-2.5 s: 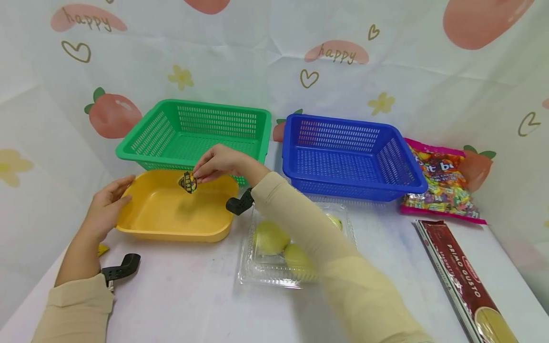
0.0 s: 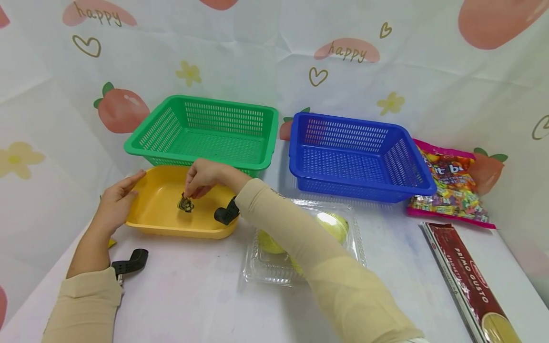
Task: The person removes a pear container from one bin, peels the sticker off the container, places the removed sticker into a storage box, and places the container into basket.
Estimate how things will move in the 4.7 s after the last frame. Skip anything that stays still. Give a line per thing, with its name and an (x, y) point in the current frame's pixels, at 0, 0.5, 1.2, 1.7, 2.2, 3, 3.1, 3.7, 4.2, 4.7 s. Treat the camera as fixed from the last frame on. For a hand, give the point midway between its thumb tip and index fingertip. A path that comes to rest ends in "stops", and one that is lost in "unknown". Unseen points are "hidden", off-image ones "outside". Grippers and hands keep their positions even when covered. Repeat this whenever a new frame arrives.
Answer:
black and gold sticker: (186, 204) (193, 215) stops
left hand: (134, 178) (134, 178) (134, 178) (134, 178) (134, 172) (161, 166) (165, 167) (213, 187) (249, 221) (268, 251)
right hand: (181, 195) (180, 195) (180, 181) (184, 175) (225, 165) (290, 189) (298, 192) (330, 208) (341, 232) (353, 254)

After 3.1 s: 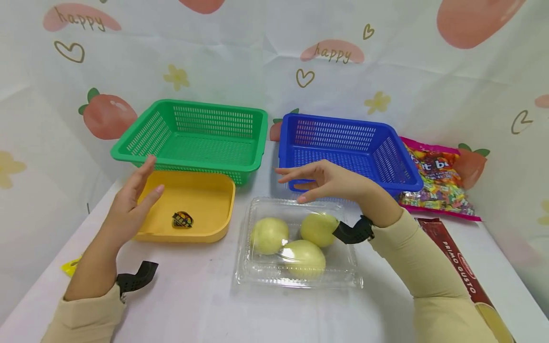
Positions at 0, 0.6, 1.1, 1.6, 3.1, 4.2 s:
left hand: (153, 172) (201, 191) (239, 223) (258, 252) unknown
right hand: (286, 193) (318, 208) (330, 230) (342, 252) (331, 254) (330, 254)

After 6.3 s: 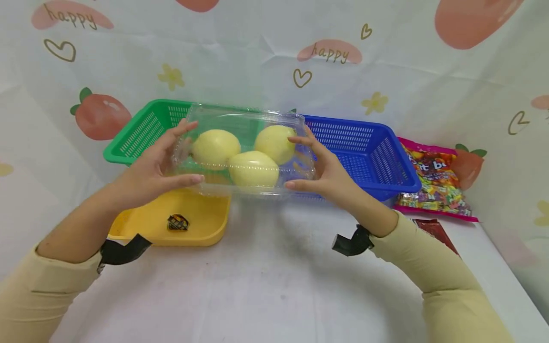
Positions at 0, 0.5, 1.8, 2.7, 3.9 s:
clear plastic container of pears: (245, 152) (225, 121) (208, 123) (206, 140) (207, 141)
left hand: (194, 150) (176, 107) (171, 102) (170, 122) (170, 134)
right hand: (284, 160) (261, 119) (233, 109) (229, 128) (223, 140)

